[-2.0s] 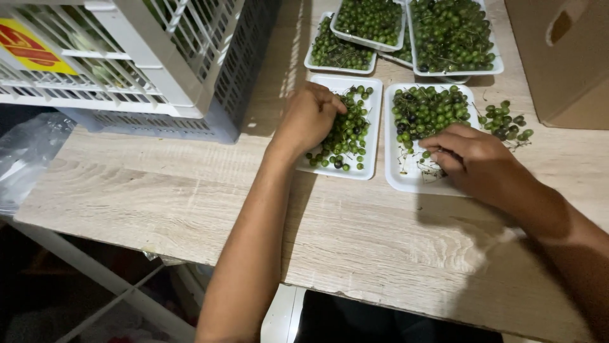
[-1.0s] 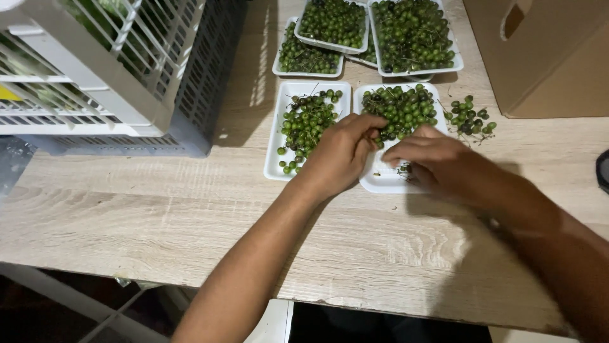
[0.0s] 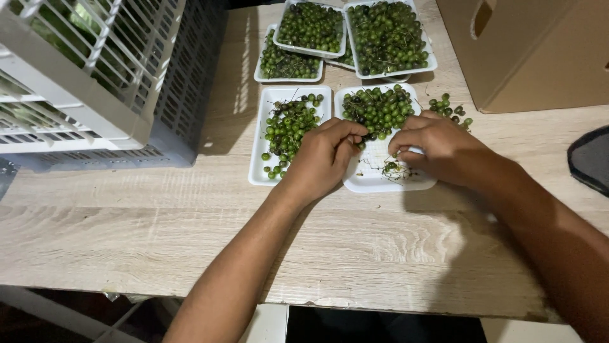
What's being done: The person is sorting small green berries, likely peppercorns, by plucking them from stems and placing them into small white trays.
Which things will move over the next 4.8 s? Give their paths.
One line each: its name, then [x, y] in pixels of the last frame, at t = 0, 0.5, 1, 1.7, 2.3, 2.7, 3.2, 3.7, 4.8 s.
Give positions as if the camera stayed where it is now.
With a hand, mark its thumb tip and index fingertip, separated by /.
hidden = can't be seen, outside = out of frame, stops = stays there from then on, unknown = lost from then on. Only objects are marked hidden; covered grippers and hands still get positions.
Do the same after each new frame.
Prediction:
clump of berry stems and scraps: [394, 170] [394, 170] [394, 170] [404, 175] [413, 180] hidden hidden hidden hidden
left hand: [348, 141]/[367, 135] [357, 132]/[378, 140] [340, 123]/[363, 130] [341, 122]/[361, 127] [339, 125]/[357, 127] [337, 126]/[355, 129] [341, 126]/[358, 129] stops
right hand: [401, 157]/[392, 152] [391, 152]/[390, 146] [393, 148]/[383, 145] [417, 178]/[406, 184] [428, 191]/[419, 190] [444, 140]/[439, 135] [455, 104]/[445, 99] [443, 122]/[413, 99] [398, 159]/[391, 153]

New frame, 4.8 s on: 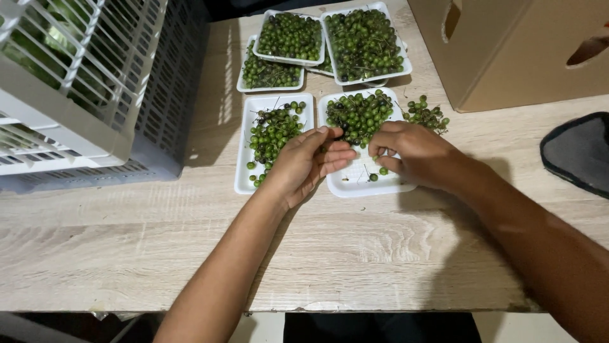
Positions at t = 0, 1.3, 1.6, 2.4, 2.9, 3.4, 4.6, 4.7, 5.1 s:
left hand: [324, 129]/[343, 132] [330, 132]/[349, 138] [328, 133]/[349, 137] [331, 132]/[350, 137] [330, 132]/[349, 137] [330, 131]/[349, 137] [332, 126]/[366, 146] [332, 126]/[367, 147] [340, 131]/[371, 156]
right hand: [381, 161]/[374, 156] [429, 105]/[420, 103] [430, 114]/[415, 112] [389, 172]/[388, 172] [377, 177]/[374, 178] [384, 179]/[375, 178] [367, 151]/[352, 142] [372, 150]/[357, 138] [367, 159]/[360, 155]

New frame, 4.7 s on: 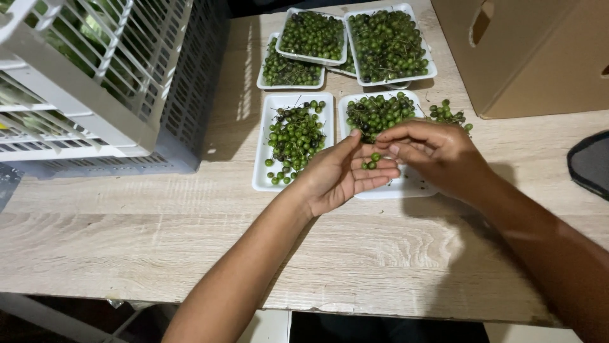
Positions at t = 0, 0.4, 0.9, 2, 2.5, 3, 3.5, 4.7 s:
handful of green berries: [371, 162] [374, 170] [375, 164] [359, 152] [356, 151] [358, 153] [369, 162] [367, 161]
left hand: [354, 128]/[388, 150] [363, 133]/[392, 160] [364, 134]/[390, 156] [352, 128]/[378, 141] [347, 128]/[373, 139] [349, 131]/[374, 143] [360, 136]/[387, 153] [358, 134]/[383, 149]
right hand: [395, 153]/[380, 141] [388, 162]/[381, 158] [432, 112]/[429, 112] [427, 125]/[410, 117] [417, 148]/[408, 139] [407, 157]/[409, 150] [392, 162]/[387, 164] [394, 156]/[388, 157]

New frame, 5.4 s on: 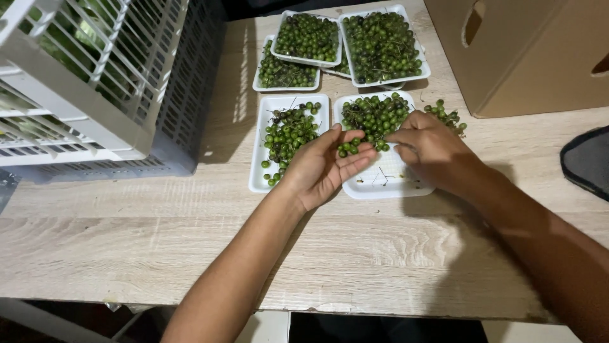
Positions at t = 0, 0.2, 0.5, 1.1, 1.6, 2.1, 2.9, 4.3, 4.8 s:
handful of green berries: [348, 148] [347, 147] [348, 148] [359, 156] [344, 148] [340, 147] [346, 152] [350, 155] [354, 159]
small green berry: hidden hidden hidden hidden hidden hidden [393, 135] [386, 146] [382, 150]
left hand: [337, 127]/[364, 135] [335, 127]/[362, 135] [337, 127]/[363, 135] [352, 136]/[375, 145] [342, 129]/[363, 135] [335, 126]/[358, 132] [343, 131]/[366, 138] [347, 134]/[370, 141] [353, 137]/[375, 145]
right hand: [401, 150]/[393, 147] [404, 153]/[395, 150] [398, 160]/[393, 158] [385, 152]/[380, 150] [392, 157]/[387, 155] [392, 156]/[385, 156] [399, 137]/[391, 139] [394, 149]/[385, 151] [391, 153]/[386, 155]

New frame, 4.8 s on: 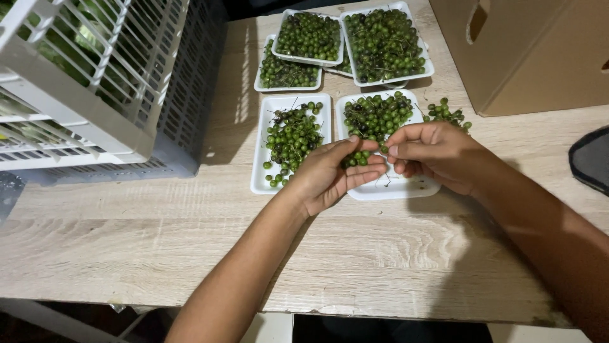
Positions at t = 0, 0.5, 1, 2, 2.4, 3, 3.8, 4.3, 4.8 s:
handful of green berries: [356, 159] [358, 159] [342, 144] [340, 144] [341, 146] [367, 166] [347, 150] [338, 145] [353, 157]
left hand: [354, 137]/[377, 144] [354, 140]/[378, 148] [330, 122]/[358, 128] [332, 122]/[359, 129] [333, 124]/[358, 130] [362, 149]/[382, 157] [340, 132]/[363, 136] [332, 127]/[354, 131] [348, 138]/[371, 142]
right hand: [394, 153]/[388, 154] [390, 157]/[388, 159] [414, 135]/[396, 130] [406, 168]/[402, 167] [416, 164]/[408, 162] [392, 160]/[383, 162] [404, 147]/[391, 144] [378, 179]/[373, 175] [390, 144]/[373, 128]

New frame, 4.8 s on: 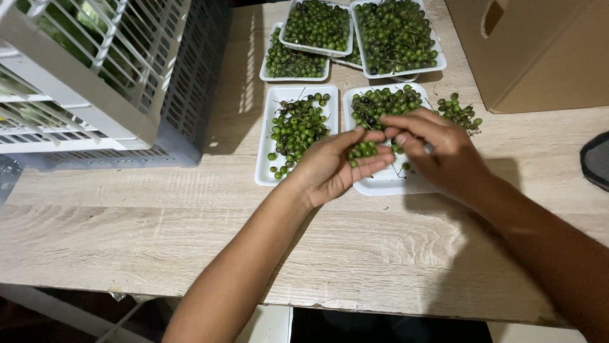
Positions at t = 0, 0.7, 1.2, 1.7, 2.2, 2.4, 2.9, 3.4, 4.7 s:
handful of green berries: [362, 151] [339, 130] [346, 138] [337, 145] [343, 141] [345, 140] [346, 141] [348, 144] [369, 161]
small green berry: hidden hidden hidden hidden [480, 202] [480, 202] [480, 202] hidden [407, 155]
left hand: [358, 131]/[380, 137] [333, 112]/[357, 114] [346, 118]/[366, 121] [336, 130]/[353, 128] [344, 126]/[360, 125] [344, 125]/[360, 125] [346, 126]/[361, 127] [350, 128]/[365, 129] [373, 141]/[389, 150]
right hand: [401, 139]/[384, 122] [400, 152]/[384, 152] [414, 143]/[397, 142] [460, 166]/[451, 158] [461, 199]/[453, 180] [456, 219]/[464, 206] [439, 217]/[443, 213] [429, 212]/[437, 218] [411, 155]/[393, 160]

